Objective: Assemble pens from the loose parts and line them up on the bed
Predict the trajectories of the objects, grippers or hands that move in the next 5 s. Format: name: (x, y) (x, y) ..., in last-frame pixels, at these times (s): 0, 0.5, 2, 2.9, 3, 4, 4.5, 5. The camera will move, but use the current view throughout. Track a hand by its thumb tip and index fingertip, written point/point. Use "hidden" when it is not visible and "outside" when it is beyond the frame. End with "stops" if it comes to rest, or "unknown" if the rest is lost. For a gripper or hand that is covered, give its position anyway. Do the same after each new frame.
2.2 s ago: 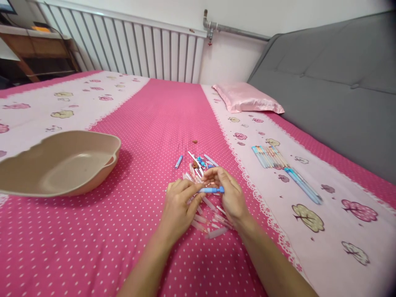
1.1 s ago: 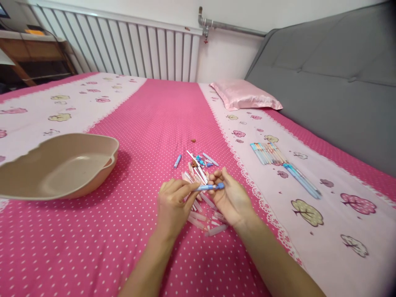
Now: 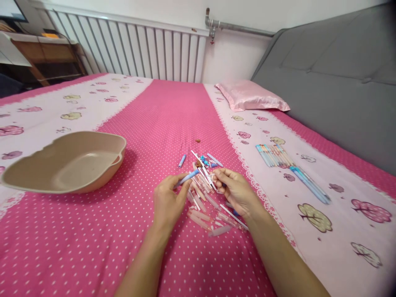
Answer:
light blue pen: (188, 177) (190, 182) (194, 183) (194, 184) (195, 184) (198, 178) (184, 177) (182, 179)
blue decorative pen topper: hidden hidden (233, 185) (219, 177) (219, 174) (210, 175) (180, 156) (172, 160)
left hand: (190, 181)/(190, 177) (195, 186)/(192, 193) (197, 186)/(199, 186) (198, 187)/(199, 189) (198, 187)/(200, 189) (196, 184)/(201, 179) (190, 178)/(192, 173) (181, 175)/(183, 178)
right hand: (214, 171)/(214, 175) (202, 177)/(205, 185) (210, 178)/(207, 177) (217, 182)/(215, 173) (216, 177)/(215, 171) (212, 178)/(204, 170) (191, 200)/(193, 192) (189, 198)/(185, 201)

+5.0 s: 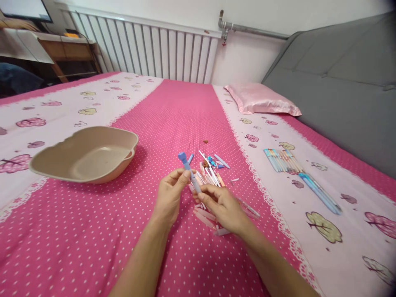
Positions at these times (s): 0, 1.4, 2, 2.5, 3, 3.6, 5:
light blue pen: (191, 176) (192, 176) (191, 175) (192, 177) (194, 173) (212, 186) (217, 184)
blue decorative pen topper: (183, 157) (178, 155) (177, 156) (179, 155) (184, 151) (217, 163) (228, 169)
left hand: (191, 172)/(192, 175) (186, 169)/(193, 170) (189, 175)/(190, 160) (189, 172)/(193, 170) (203, 181)/(202, 173) (217, 197)/(222, 200) (221, 203)/(211, 203)
right hand: (198, 195)/(193, 197) (202, 186)/(200, 198) (202, 184)/(200, 198) (200, 186)/(199, 201) (202, 184)/(200, 198) (224, 172)/(215, 164) (210, 191)/(209, 186)

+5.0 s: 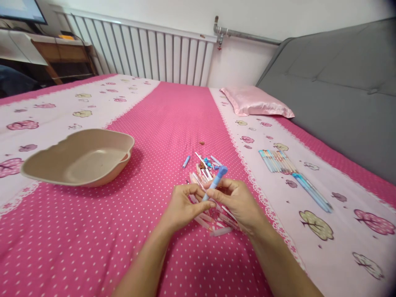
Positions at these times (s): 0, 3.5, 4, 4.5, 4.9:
light blue pen: (213, 186) (314, 186) (314, 187) (310, 193) (310, 193)
right hand: (205, 192)/(205, 188) (319, 198)/(319, 196) (320, 198)/(321, 196) (307, 228)/(303, 227) (257, 197)/(253, 193)

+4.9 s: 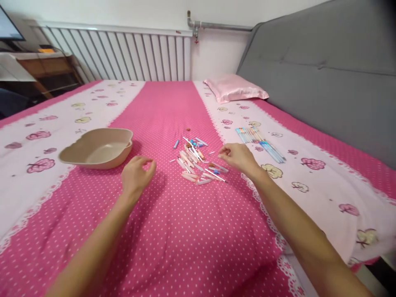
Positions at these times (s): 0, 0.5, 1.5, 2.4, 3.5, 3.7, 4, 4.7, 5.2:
pale pink pen front barrel: hidden hidden (182, 154) (176, 148) (182, 151) (183, 152) (183, 151) (171, 147) (170, 148)
white pen refill: hidden hidden (192, 155) (197, 140) (196, 140) (195, 141) (188, 143) (171, 140) (166, 141)
left hand: (154, 161)/(153, 161) (167, 151)/(169, 148) (186, 155)/(184, 157) (176, 149)/(175, 148) (183, 152)/(183, 150) (185, 153)/(185, 151) (184, 152)/(185, 150) (173, 147)/(175, 149) (175, 147)/(173, 149)
right hand: (221, 155)/(220, 154) (202, 148)/(200, 148) (198, 158)/(200, 162) (201, 138)/(201, 141) (198, 136)/(196, 134) (195, 138)/(193, 135) (192, 142)/(191, 131) (202, 154)/(202, 154) (201, 157)/(201, 156)

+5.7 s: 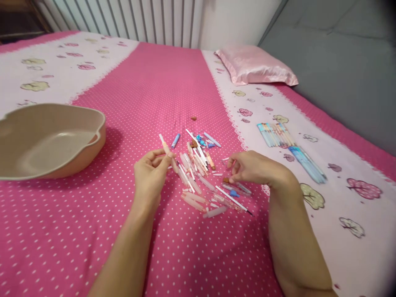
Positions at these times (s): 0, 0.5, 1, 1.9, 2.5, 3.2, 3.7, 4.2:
right hand: (232, 180)/(228, 171) (232, 186)/(226, 179) (213, 167)/(210, 158) (217, 168)/(212, 165) (223, 183)/(221, 175) (216, 163)/(221, 159) (219, 159)/(222, 153) (215, 151)/(209, 142)

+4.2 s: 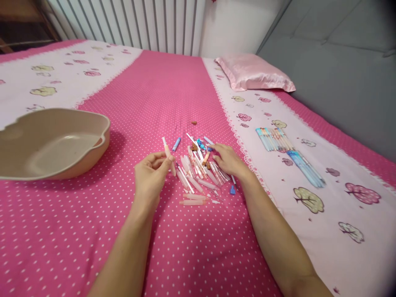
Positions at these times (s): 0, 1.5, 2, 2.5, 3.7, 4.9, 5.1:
pale pink pen front barrel: (169, 156) (161, 156) (162, 155) (163, 156) (188, 164) stops
white pen refill: (164, 141) (158, 142) (159, 141) (161, 141) (197, 153) stops
translucent pink pen rear barrel: hidden hidden hidden (195, 169) (213, 137) stops
left hand: (177, 156)/(172, 155) (165, 155)/(166, 155) (166, 155)/(167, 155) (169, 155)/(169, 155) (192, 166)/(192, 162) stops
right hand: (215, 155)/(209, 146) (214, 155)/(207, 150) (195, 164)/(198, 165) (194, 175)/(194, 169) (211, 137)/(213, 137) (206, 140)/(208, 141) (206, 141)/(208, 142)

